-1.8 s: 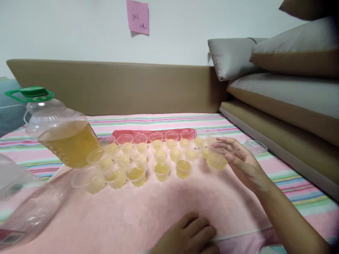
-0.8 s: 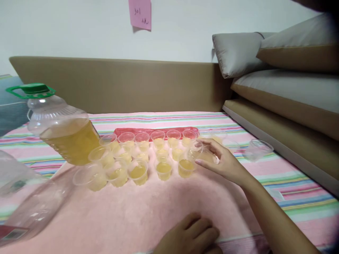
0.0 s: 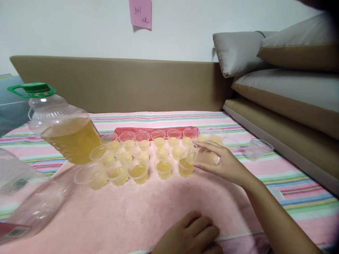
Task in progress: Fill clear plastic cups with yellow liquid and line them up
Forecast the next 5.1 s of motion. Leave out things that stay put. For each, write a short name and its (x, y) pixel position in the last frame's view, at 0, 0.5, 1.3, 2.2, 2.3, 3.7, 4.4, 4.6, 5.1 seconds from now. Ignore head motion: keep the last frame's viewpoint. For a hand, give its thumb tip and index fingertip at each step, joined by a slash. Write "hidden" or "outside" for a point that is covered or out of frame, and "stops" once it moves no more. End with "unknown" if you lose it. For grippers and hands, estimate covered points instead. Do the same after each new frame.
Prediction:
clear plastic cup: (203, 155) (204, 156) (201, 156) (197, 151) (197, 149) (195, 146) stops
left hand: (220, 252)/(217, 249) (212, 204)/(198, 192) (196, 167)/(197, 147) (195, 161)/(189, 141) (193, 161)/(187, 141) (187, 161)/(186, 138) (185, 160)/(185, 140) (187, 159)/(185, 137) (185, 159)/(183, 138)
right hand: (194, 162)/(192, 143) (193, 163)/(190, 144) (193, 161)/(192, 140) (191, 158)/(191, 138) (191, 159)/(193, 135) (200, 147)/(215, 117) (202, 147)/(200, 128) (202, 147)/(208, 122) (197, 151)/(213, 119)

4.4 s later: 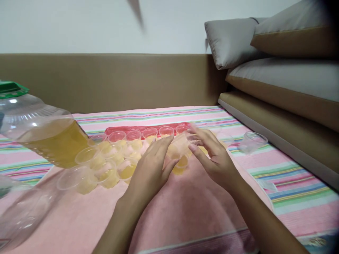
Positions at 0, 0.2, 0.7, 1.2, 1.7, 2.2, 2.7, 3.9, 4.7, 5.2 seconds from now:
left hand: (175, 159)/(174, 139) (177, 158)/(174, 135) (175, 158)/(172, 136) (174, 158)/(173, 136) (177, 159)/(169, 141) (175, 159)/(170, 138) (174, 159)/(169, 138) (178, 160)/(166, 131) (175, 158)/(167, 124) (174, 156)/(168, 124)
right hand: (191, 145)/(187, 125) (191, 145)/(196, 118) (186, 150)/(202, 115) (188, 149)/(188, 126) (187, 149)/(201, 117) (189, 150)/(193, 123) (188, 152)/(188, 129) (189, 146)/(200, 118) stops

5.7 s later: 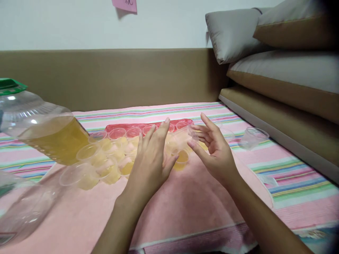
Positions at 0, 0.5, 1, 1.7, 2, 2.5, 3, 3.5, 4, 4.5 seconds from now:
clear plastic cup: (182, 140) (183, 141) (183, 141) (183, 141) (183, 141) (183, 141) (183, 141) (183, 141) (183, 142) (187, 147)
left hand: (176, 155)/(171, 122) (179, 154)/(170, 121) (174, 155)/(173, 123) (177, 154)/(172, 121) (176, 156)/(172, 123) (175, 156)/(172, 123) (174, 153)/(172, 122) (174, 155)/(173, 123) (174, 155)/(174, 125) (170, 151)/(181, 128)
right hand: (189, 142)/(202, 114) (187, 145)/(200, 115) (188, 144)/(199, 116) (188, 144)/(201, 114) (188, 144)/(201, 114) (188, 145)/(202, 114) (188, 143)/(202, 113) (188, 144)/(202, 114) (188, 145)/(201, 114) (182, 153)/(192, 120)

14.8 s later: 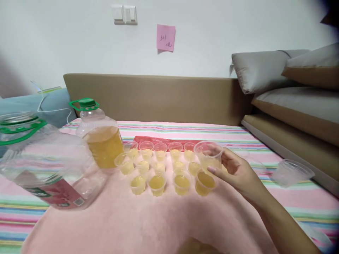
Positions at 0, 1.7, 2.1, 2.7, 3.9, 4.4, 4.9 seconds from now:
clear plastic cup: (209, 157) (200, 169) (201, 170) (196, 172) (185, 163) stops
right hand: (207, 165)/(207, 149) (201, 176)/(192, 160) (202, 176)/(191, 160) (202, 176)/(185, 160) unknown

